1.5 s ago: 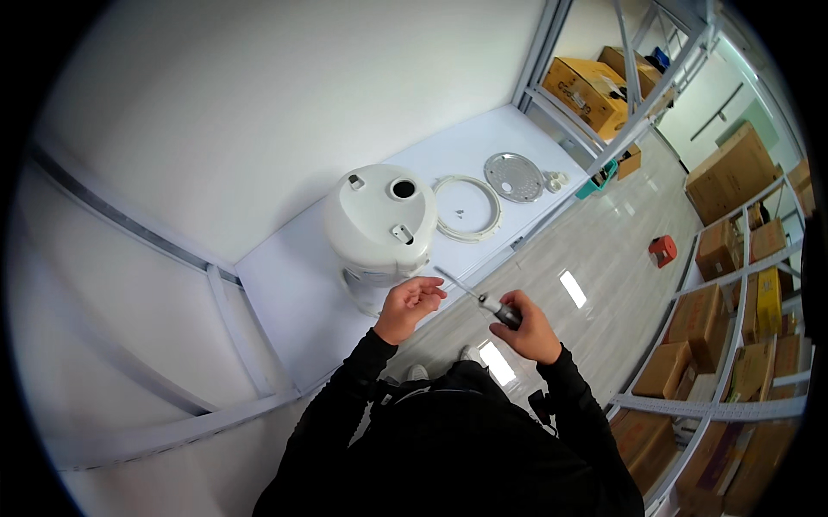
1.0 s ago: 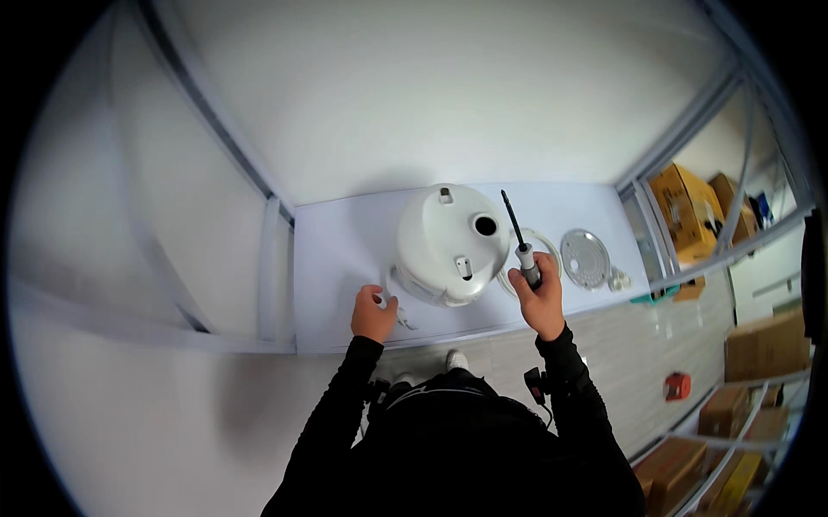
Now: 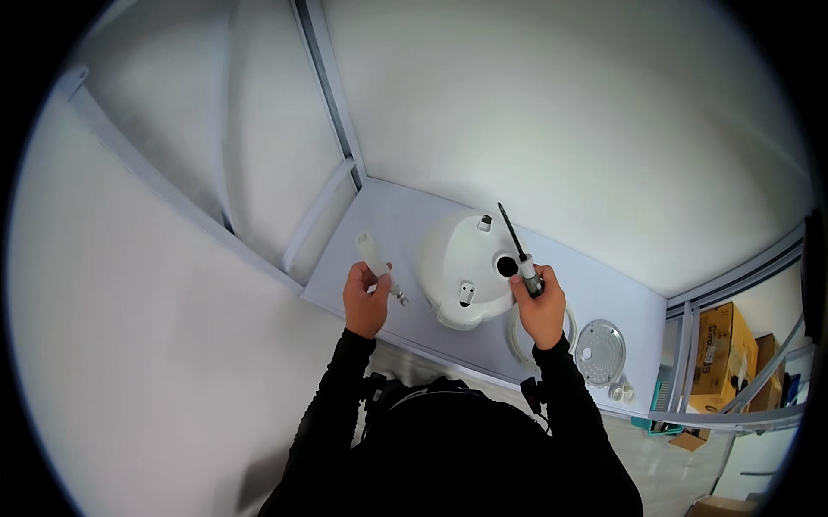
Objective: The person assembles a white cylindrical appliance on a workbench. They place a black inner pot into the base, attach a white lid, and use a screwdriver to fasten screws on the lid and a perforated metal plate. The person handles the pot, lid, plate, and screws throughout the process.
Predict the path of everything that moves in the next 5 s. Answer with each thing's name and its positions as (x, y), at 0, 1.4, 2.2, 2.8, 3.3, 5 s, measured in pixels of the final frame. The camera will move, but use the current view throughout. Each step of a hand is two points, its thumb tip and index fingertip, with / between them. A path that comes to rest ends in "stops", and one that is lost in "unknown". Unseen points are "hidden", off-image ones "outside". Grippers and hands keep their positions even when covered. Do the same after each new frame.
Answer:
gray-handled screwdriver: (525, 265) (555, 262) (555, 291) (548, 296) (540, 276) (532, 272)
white plastic lid handle: (374, 258) (454, 323) (466, 284) (467, 260) (471, 252) (450, 252)
left hand: (385, 276)/(381, 267) (461, 309)/(456, 287) (443, 326)/(470, 279) (457, 283)/(470, 255) (461, 272)/(469, 253) (415, 300)/(411, 283)
right hand: (514, 278)/(528, 276) (525, 274)/(531, 267) (522, 290)/(533, 286) (518, 295)/(531, 291) (513, 293)/(522, 254) (504, 286)/(509, 262)

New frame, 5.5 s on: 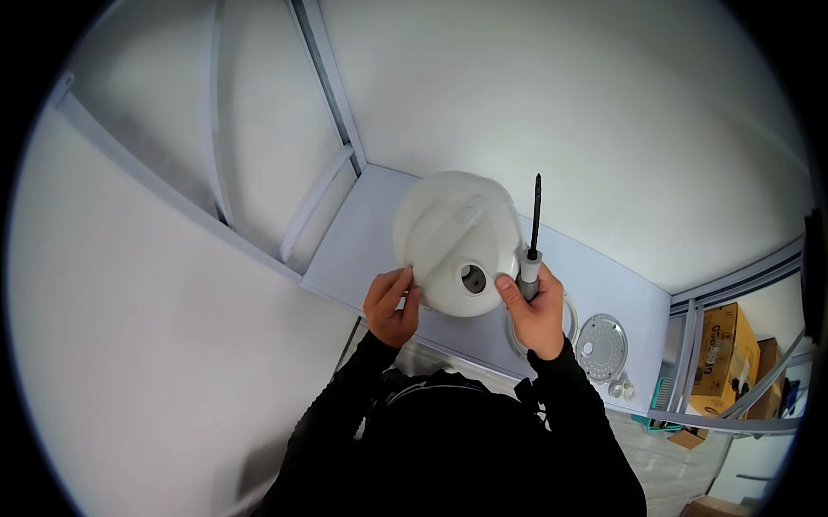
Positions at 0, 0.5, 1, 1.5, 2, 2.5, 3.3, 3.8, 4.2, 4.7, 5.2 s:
gray-handled screwdriver: (530, 262) (528, 262) (515, 263) (507, 266) (499, 298) (480, 303) (430, 331) (426, 317) (414, 309) (461, 324) (561, 336)
white plastic lid handle: (444, 239) (448, 233) (445, 229) (425, 226) (398, 225) (379, 203) hidden hidden hidden hidden hidden
white hinged cooker lid: (458, 243) (455, 239) (447, 238) (448, 240) (428, 234) (401, 211) (460, 165) (495, 165) stops
left hand: (414, 286)/(410, 268) (415, 278)/(412, 258) (411, 271)/(409, 249) (454, 303)/(394, 254) (418, 284)/(376, 248) (392, 263)/(364, 226) (435, 206)/(448, 201) (434, 261)/(439, 224) (440, 247)/(453, 221) (435, 240)/(443, 224) (486, 302)/(498, 294)
right hand: (497, 279)/(504, 261) (495, 277)/(503, 256) (485, 283)/(496, 246) (478, 289)/(486, 249) (497, 307)/(493, 286) (482, 312)/(478, 293) (428, 344)/(434, 323) (414, 331)/(430, 314) (404, 321)/(423, 298) (445, 329)/(466, 313) (536, 360)/(568, 335)

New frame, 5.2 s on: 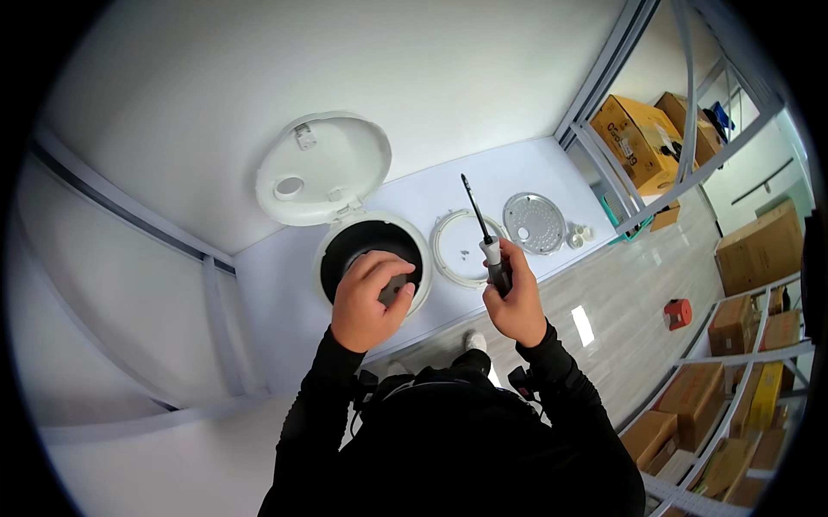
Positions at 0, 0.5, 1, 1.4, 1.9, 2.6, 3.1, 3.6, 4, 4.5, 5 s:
gray-handled screwdriver: (490, 249) (550, 210) (557, 211) (549, 212) (541, 229) (543, 229) (526, 234) (426, 229) (384, 244) (380, 243) (374, 244)
small metal screw: hidden hidden hidden (475, 225) (470, 212) (474, 217) (464, 216) (366, 190) (338, 199) (336, 191) (332, 194)
left hand: (406, 283)/(409, 269) (469, 258)/(469, 248) (456, 259)/(455, 256) (477, 229)/(474, 227) (469, 216)/(464, 211) (467, 213)/(469, 215) (459, 216)/(459, 211) (423, 238)/(423, 229) (382, 253)/(387, 242) (379, 250)/(384, 239) (374, 250)/(378, 241)
right hand: (490, 285)/(496, 244) (561, 241)/(561, 206) (569, 238)/(573, 196) (565, 238)/(560, 205) (561, 244)/(552, 224) (563, 245)/(552, 222) (551, 253)/(534, 226) (461, 267)/(447, 228) (401, 287)/(394, 253) (390, 287)/(390, 253) (382, 288)/(386, 255)

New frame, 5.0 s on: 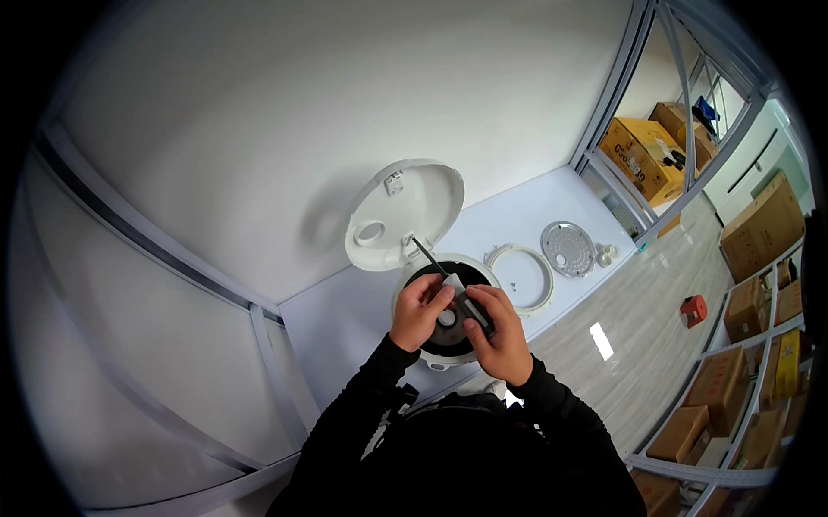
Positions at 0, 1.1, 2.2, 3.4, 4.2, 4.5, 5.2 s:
gray-handled screwdriver: (452, 283) (451, 282) (446, 281) (450, 278) (447, 280) (455, 286) (584, 228)
left hand: (448, 289)/(448, 281) (450, 285)/(450, 266) (443, 281)/(442, 264) (442, 280)/(442, 260) (441, 278)/(438, 260) (429, 272)/(432, 259) (543, 305)/(542, 294)
right hand: (470, 323)/(471, 292) (467, 326)/(478, 288) (471, 314)/(479, 288) (468, 312)/(479, 285) (457, 323)/(470, 288) (471, 328)/(482, 293) (583, 267)/(588, 242)

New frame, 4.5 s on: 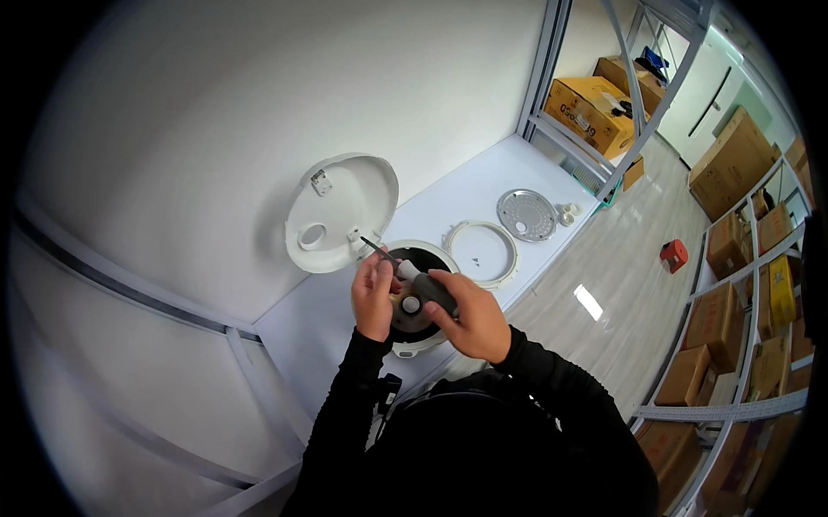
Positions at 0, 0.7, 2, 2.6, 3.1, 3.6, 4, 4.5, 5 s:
gray-handled screwdriver: (406, 270) (533, 190) (547, 210) (550, 213) (544, 212) (497, 237) (410, 224) (389, 229) (383, 229)
small metal screw: hidden hidden (481, 213) (491, 217) (487, 212) (417, 231) (346, 187) (328, 191) (323, 191)
left hand: (382, 262)/(386, 249) (503, 274)/(501, 263) (485, 218)/(481, 217) (486, 214)/(486, 215) (481, 214)/(483, 211) (431, 234)/(426, 224) (410, 239)/(411, 217) (389, 243)/(399, 222) (381, 240)/(392, 215)
right hand: (430, 308)/(435, 272) (539, 228)/(541, 203) (567, 219)/(559, 204) (568, 220)/(561, 205) (565, 221)/(557, 205) (529, 252)/(516, 229) (450, 265)/(447, 228) (423, 274)/(421, 237) (411, 271)/(416, 231)

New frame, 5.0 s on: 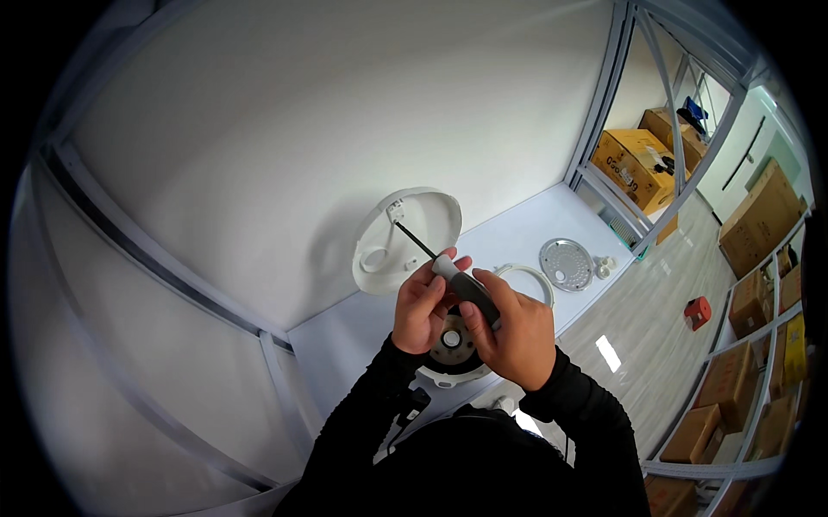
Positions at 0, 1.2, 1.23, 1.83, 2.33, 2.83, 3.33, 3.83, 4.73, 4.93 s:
gray-handled screwdriver: (444, 266) (437, 263) (437, 263) (436, 260) (434, 259) (434, 257) (458, 270) (520, 271) (590, 265) (594, 270)
left hand: (439, 276)/(451, 253) (427, 265)/(443, 243) (425, 265)/(441, 244) (424, 265)/(436, 242) (421, 264)/(437, 242) (421, 261)/(435, 246) (429, 264)/(423, 245) (469, 280)/(463, 259) (507, 312)/(502, 304) (501, 310)/(498, 308)
right hand: (467, 310)/(477, 273) (459, 323)/(475, 282) (458, 322)/(474, 282) (457, 309)/(473, 274) (459, 306)/(474, 269) (460, 306)/(472, 275) (483, 311)/(501, 282) (555, 292)/(565, 271) (598, 283)/(593, 264) (600, 284)/(595, 268)

